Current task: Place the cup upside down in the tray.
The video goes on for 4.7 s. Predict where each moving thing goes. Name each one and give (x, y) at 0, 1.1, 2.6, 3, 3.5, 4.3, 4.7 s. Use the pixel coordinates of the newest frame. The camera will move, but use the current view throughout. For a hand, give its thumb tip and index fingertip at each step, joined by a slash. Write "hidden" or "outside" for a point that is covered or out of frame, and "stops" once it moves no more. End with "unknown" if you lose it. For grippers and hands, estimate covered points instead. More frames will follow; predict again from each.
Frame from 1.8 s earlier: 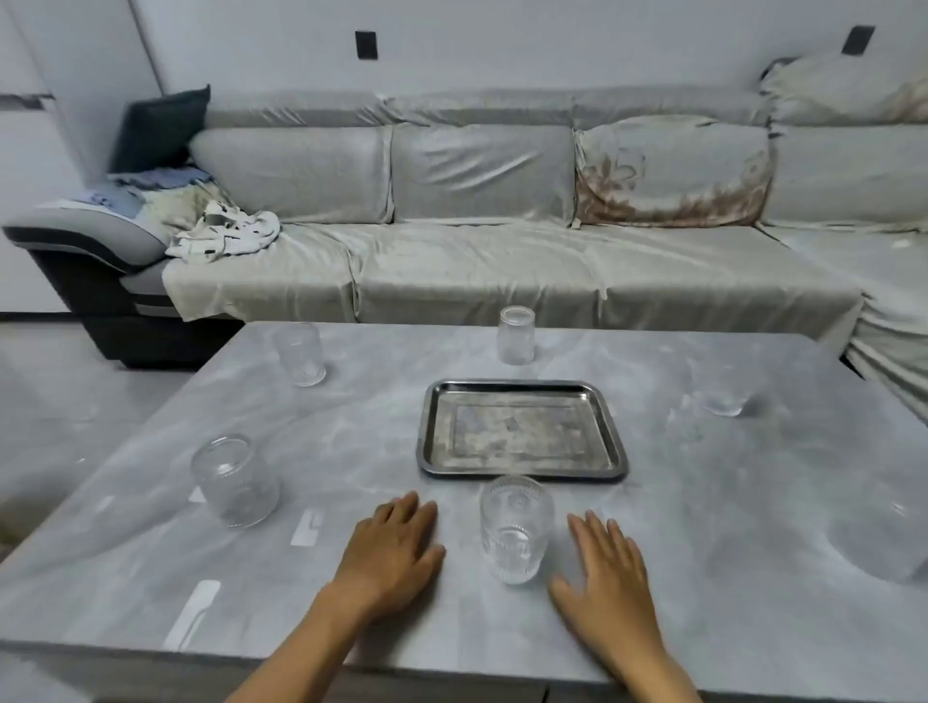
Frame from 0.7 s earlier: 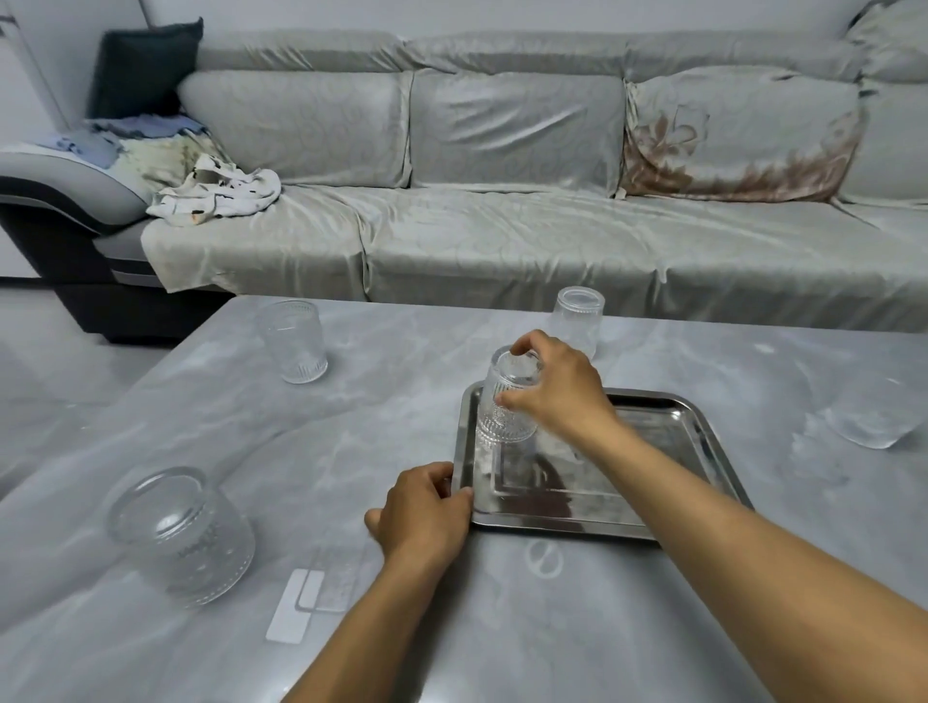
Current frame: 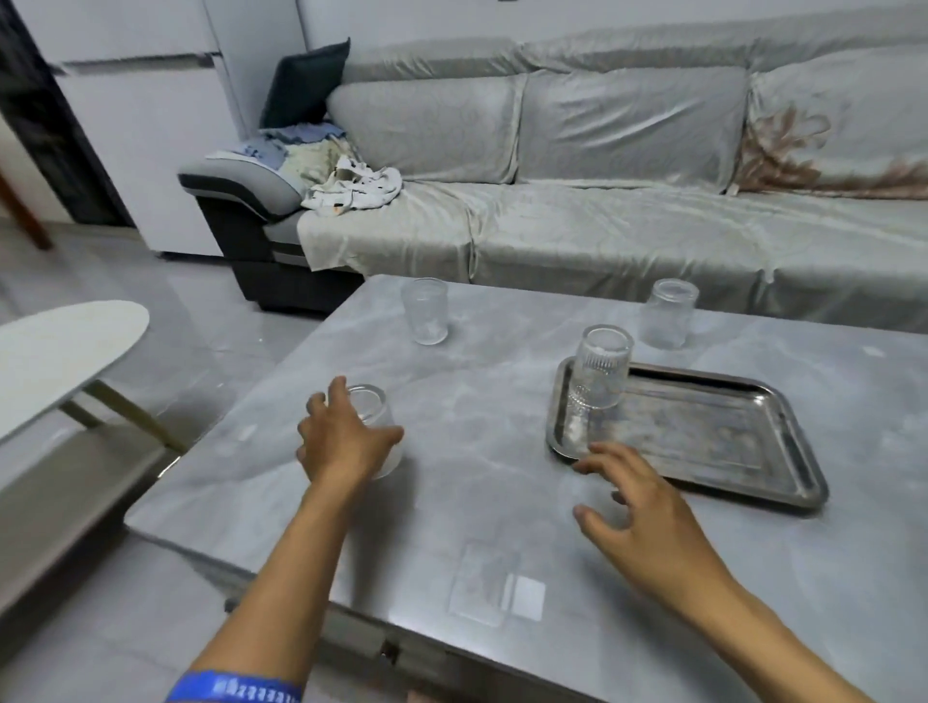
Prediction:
ribbed clear glass cup: (371, 429) (660, 369) (667, 364) stops
ribbed clear glass cup: hidden hidden outside (729, 381) (734, 372) stops
ribbed clear glass cup: outside outside outside outside outside outside (695, 378)
left hand: (396, 426)/(346, 379) (558, 432)/(564, 432) (684, 486)/(675, 462) (664, 472)/(656, 464) (684, 487)/(675, 473) (733, 484)/(695, 473) (683, 368)/(675, 374)
right hand: (575, 513)/(571, 472) (633, 382)/(674, 350) (914, 420)/outside (694, 389)/(733, 346) (775, 432)/(843, 378) outside (697, 420)/(718, 416)

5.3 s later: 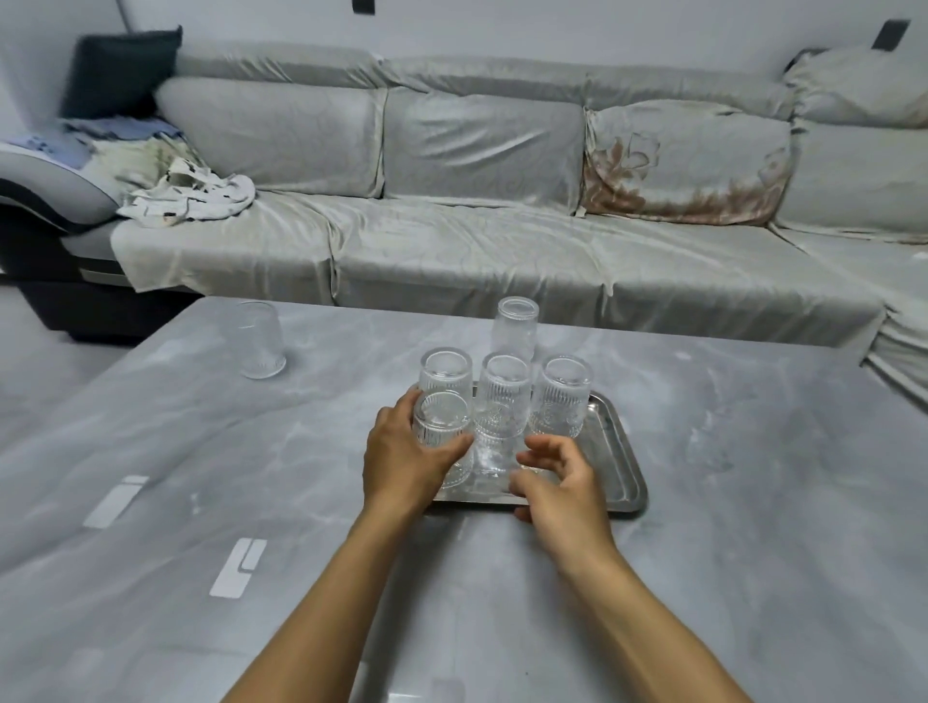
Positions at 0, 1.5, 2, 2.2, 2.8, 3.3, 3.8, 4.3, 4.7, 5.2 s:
ribbed clear glass cup: (255, 341) (506, 433) (547, 422) (512, 425) (507, 443) stops
ribbed clear glass cup: (515, 328) (515, 328) (515, 328) (515, 328) (515, 328) (515, 328) (522, 318) (644, 384) (580, 441) (572, 447)
left hand: (472, 437)/(428, 390) (457, 467)/(470, 471) (453, 467)/(460, 423) (456, 468)/(457, 424) (378, 399)/(381, 387) (380, 412)/(370, 384) (379, 413)/(371, 391) (384, 473)/(379, 448) (400, 491)/(413, 482) (395, 483)/(394, 461)
right hand: (513, 476)/(522, 444) (529, 389)/(489, 413) (512, 415)/(563, 385) (487, 428)/(532, 390) (520, 378)/(550, 346) (511, 312)/(520, 267) (509, 317)/(536, 274) (623, 365)/(679, 330) (558, 440)/(588, 387) (602, 455)/(624, 401)

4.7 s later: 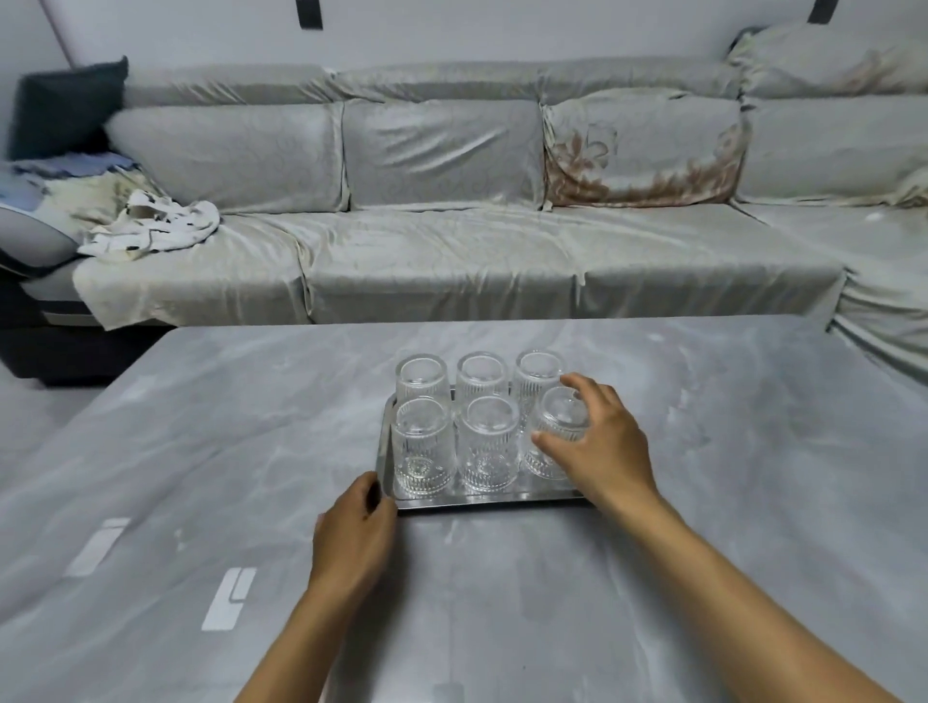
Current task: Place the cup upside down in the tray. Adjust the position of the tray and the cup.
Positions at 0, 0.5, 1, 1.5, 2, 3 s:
left hand: (384, 502)/(397, 492) (379, 495)/(377, 474) (383, 485)/(391, 478) (387, 492)/(379, 413) (384, 449)/(399, 381) (381, 415)/(420, 426)
right hand: (534, 434)/(558, 378) (580, 444)/(596, 388) (617, 485)/(611, 480) (587, 470)/(571, 403) (585, 438)/(569, 371) (596, 398)/(575, 410)

